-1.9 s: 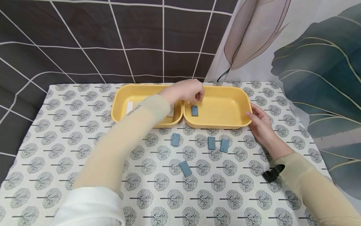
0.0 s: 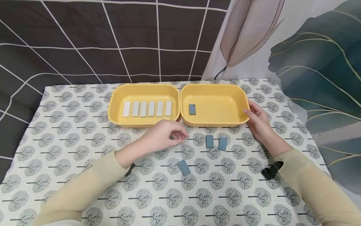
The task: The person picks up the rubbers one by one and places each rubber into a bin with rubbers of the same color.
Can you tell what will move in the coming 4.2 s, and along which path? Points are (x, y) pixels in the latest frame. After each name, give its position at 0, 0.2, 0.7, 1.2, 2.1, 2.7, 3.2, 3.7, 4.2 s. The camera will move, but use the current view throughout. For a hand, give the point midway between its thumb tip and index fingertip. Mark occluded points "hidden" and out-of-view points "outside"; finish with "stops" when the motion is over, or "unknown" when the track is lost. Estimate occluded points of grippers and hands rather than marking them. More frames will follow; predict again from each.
blue rubber: (184, 168) (184, 168) (184, 168) (184, 167) (184, 168) (183, 167) (183, 168) (187, 158) (193, 135)
left hand: (187, 140) (187, 146) (187, 159) (185, 163) (185, 167) (185, 168) (185, 169) (188, 158) (195, 135)

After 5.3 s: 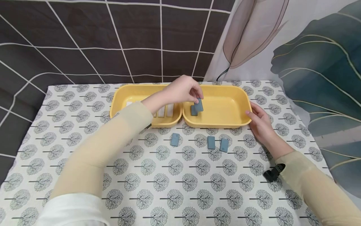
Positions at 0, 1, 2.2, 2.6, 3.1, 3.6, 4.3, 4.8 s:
left hand: (203, 100) (207, 103) (207, 105) (207, 106) (207, 107) (209, 103) (201, 105) (189, 116)

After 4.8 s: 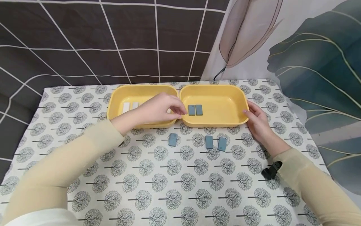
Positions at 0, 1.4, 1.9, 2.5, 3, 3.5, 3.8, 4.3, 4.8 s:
blue rubber: (173, 139) (173, 140) (173, 140) (172, 142) (171, 143) (171, 144) (170, 144) (176, 141) (185, 130)
left hand: (186, 116) (181, 141) (180, 139) (179, 141) (177, 141) (176, 142) (175, 143) (180, 140) (189, 128)

